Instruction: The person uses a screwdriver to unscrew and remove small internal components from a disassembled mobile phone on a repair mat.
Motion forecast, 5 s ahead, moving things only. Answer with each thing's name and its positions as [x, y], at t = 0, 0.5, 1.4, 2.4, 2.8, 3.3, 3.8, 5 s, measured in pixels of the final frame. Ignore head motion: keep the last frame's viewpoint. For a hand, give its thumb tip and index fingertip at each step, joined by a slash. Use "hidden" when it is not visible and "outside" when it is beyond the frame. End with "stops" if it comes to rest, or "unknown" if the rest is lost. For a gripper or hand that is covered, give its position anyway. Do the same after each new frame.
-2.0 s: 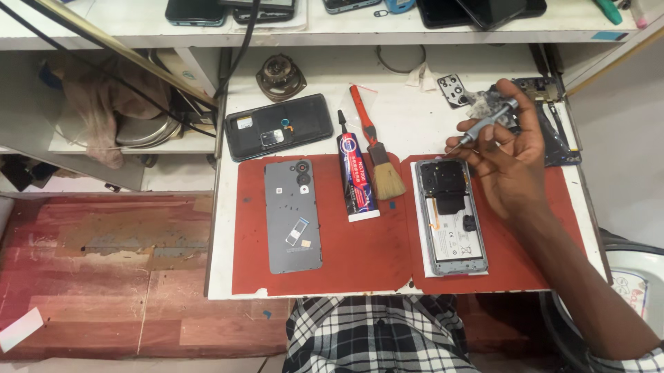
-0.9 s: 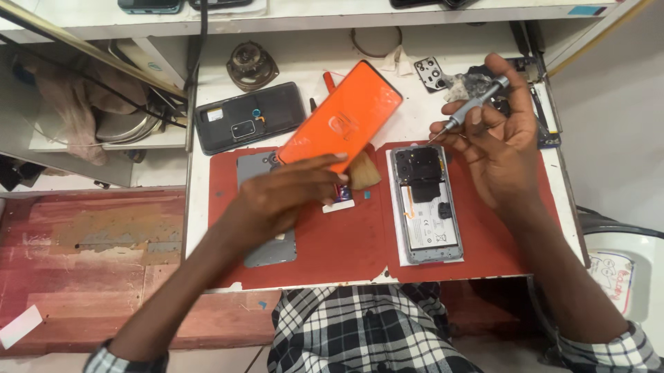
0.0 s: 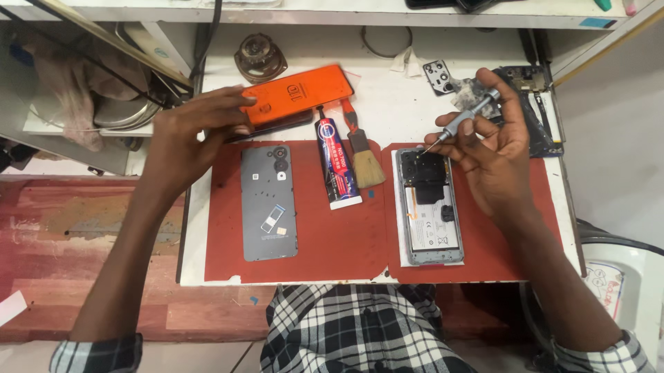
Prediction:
silver precision screwdriver: [464, 118] [465, 120] [449, 130] [423, 132] [419, 130] [423, 129] [417, 133] [440, 188]
left hand: [233, 122]/[249, 117] [354, 241]/[368, 240] [389, 240]/[413, 227] [385, 240]/[408, 227] [387, 240]/[408, 225] [390, 240]/[410, 228] [387, 240]/[406, 223] [373, 216]/[386, 202]
right hand: [464, 122]/[482, 75] [460, 122]/[493, 80] [438, 136]/[467, 92] [421, 149]/[414, 108] [419, 144]/[408, 105] [415, 143]/[412, 102] [418, 144]/[414, 109] [435, 194]/[473, 147]

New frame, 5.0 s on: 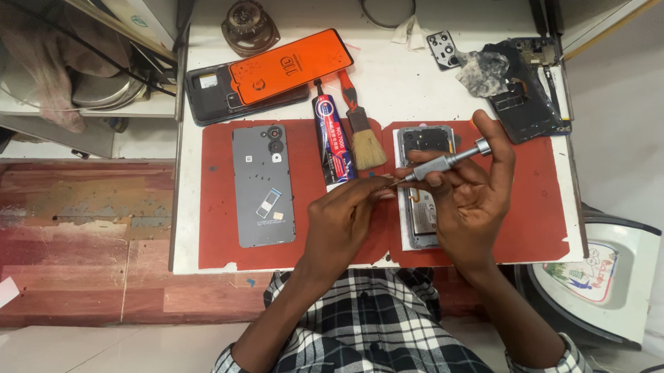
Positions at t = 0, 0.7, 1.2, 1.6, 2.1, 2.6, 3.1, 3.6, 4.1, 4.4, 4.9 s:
silver precision screwdriver: [444, 164] [449, 167] [452, 169] [452, 171] [488, 96] [471, 102] [463, 106] [438, 110] stops
left hand: [373, 194]/[386, 179] [372, 194]/[386, 180] [372, 194]/[388, 182] [375, 193]/[389, 181] [381, 199]/[396, 184] [393, 205]/[400, 190] [395, 206]/[401, 193] [392, 206]/[400, 193] [396, 203]/[399, 193] [395, 201]/[397, 190] [393, 200]/[394, 190]
right hand: [438, 169]/[481, 118] [462, 175]/[490, 127] [456, 175]/[491, 129] [450, 180]/[490, 136] [479, 98]/[528, 50] [459, 107]/[500, 67] [458, 109]/[490, 68] [442, 114]/[436, 84] [443, 115]/[445, 72] [442, 113]/[441, 82] [435, 116]/[441, 76]

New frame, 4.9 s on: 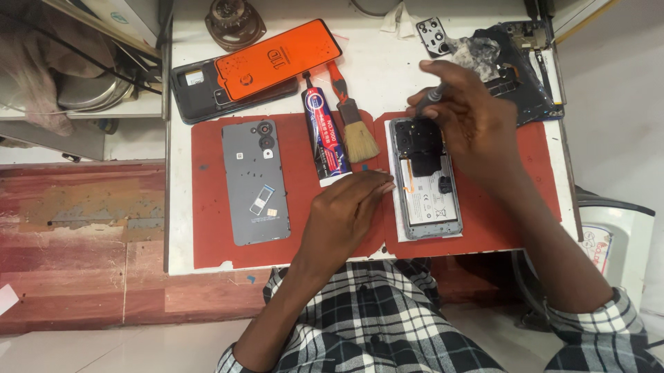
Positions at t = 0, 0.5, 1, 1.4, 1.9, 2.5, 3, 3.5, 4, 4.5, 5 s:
silver precision screwdriver: [432, 96] [444, 151] [439, 160] [438, 161] [452, 167] [449, 166] [450, 166] [489, 120] [464, 96] stops
left hand: [385, 190]/[386, 180] [375, 190]/[384, 177] [383, 188]/[385, 176] [381, 188]/[387, 176] [372, 186]/[385, 170] [372, 186]/[384, 174] [377, 189]/[387, 178] [381, 191]/[390, 182] [377, 195]/[390, 186] [382, 194]/[392, 185] [385, 194]/[392, 185]
right hand: [426, 103]/[430, 60] [435, 161]/[476, 107] [429, 169]/[470, 123] [429, 172]/[472, 124] [439, 177]/[496, 135] [438, 176]/[488, 128] [442, 174]/[493, 124] [487, 130]/[532, 87] [449, 105]/[489, 58] [448, 108]/[490, 63] [449, 108]/[492, 63]

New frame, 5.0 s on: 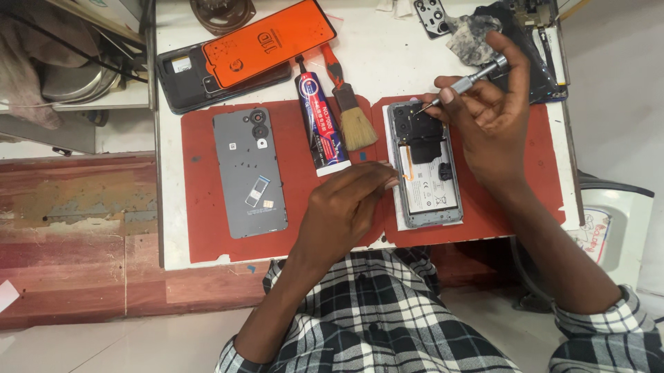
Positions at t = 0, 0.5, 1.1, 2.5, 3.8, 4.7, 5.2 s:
silver precision screwdriver: [464, 85] [454, 92] [441, 93] [477, 98] [488, 113] [473, 76] [475, 77]
left hand: [381, 186]/[389, 177] [383, 186]/[388, 177] [386, 184]/[387, 175] [375, 179]/[385, 167] [384, 181]/[389, 172] [406, 143]/[412, 136] [404, 134]/[417, 126]
right hand: [448, 94]/[493, 45] [433, 101]/[469, 48] [447, 100]/[446, 60] [460, 104]/[506, 47] [481, 107]/[533, 62] [463, 76]/[510, 29] [462, 78]/[508, 31]

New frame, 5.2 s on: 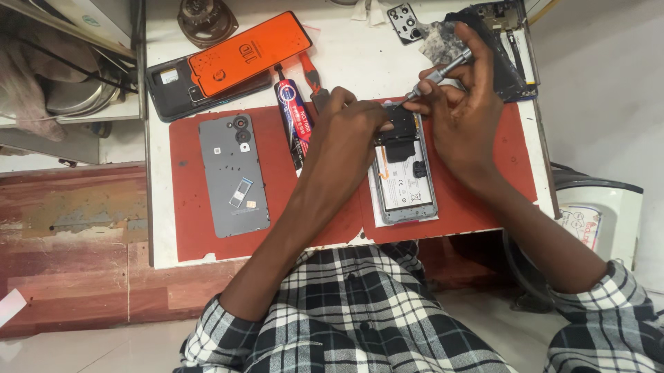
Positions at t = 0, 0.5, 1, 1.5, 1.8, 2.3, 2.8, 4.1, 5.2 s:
silver precision screwdriver: [437, 77] [437, 77] [435, 77] [424, 84] [404, 92] [413, 83] [403, 87] [401, 139] [414, 134]
left hand: [372, 133]/[385, 125] [372, 134]/[388, 120] [385, 124]/[391, 113] [377, 128]/[392, 110] [373, 124]/[379, 110] [359, 162]/[365, 151] [359, 160]/[361, 151] [353, 163]/[357, 153] [352, 164]/[358, 153]
right hand: [425, 78]/[463, 33] [426, 75]/[468, 29] [425, 78]/[465, 34] [421, 86]/[438, 42] [411, 97]/[402, 65] [408, 93]/[410, 45] [403, 93]/[398, 54] [391, 150]/[436, 97] [404, 145]/[453, 96]

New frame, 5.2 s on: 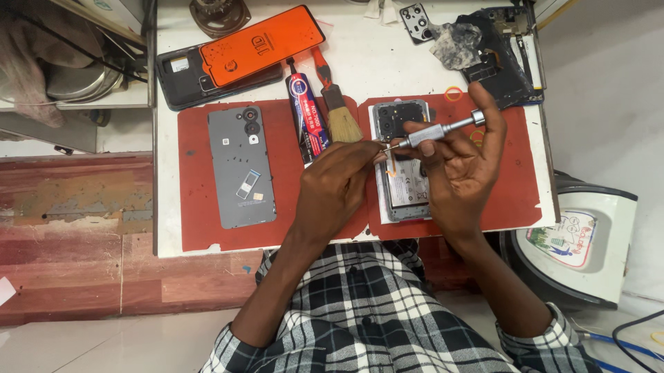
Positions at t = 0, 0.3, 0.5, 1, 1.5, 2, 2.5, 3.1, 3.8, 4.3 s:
silver precision screwdriver: [434, 133] [433, 131] [439, 131] [442, 129] [443, 129] [444, 130] [491, 89] [479, 82] [468, 86] [487, 73]
left hand: [371, 160]/[378, 150] [374, 165]/[383, 147] [382, 165]/[386, 149] [378, 164]/[384, 144] [384, 166]/[386, 145] [381, 164]/[385, 147] [374, 164]/[378, 150] [384, 171]/[394, 157] [384, 173]/[392, 160] [400, 135]/[395, 131]
right hand: [425, 142]/[474, 96] [426, 141]/[473, 93] [433, 138]/[482, 93] [438, 140]/[485, 93] [438, 141]/[484, 93] [437, 139]/[486, 93] [481, 93]/[542, 58] [464, 86]/[518, 47] [458, 90]/[498, 50] [476, 76]/[535, 33]

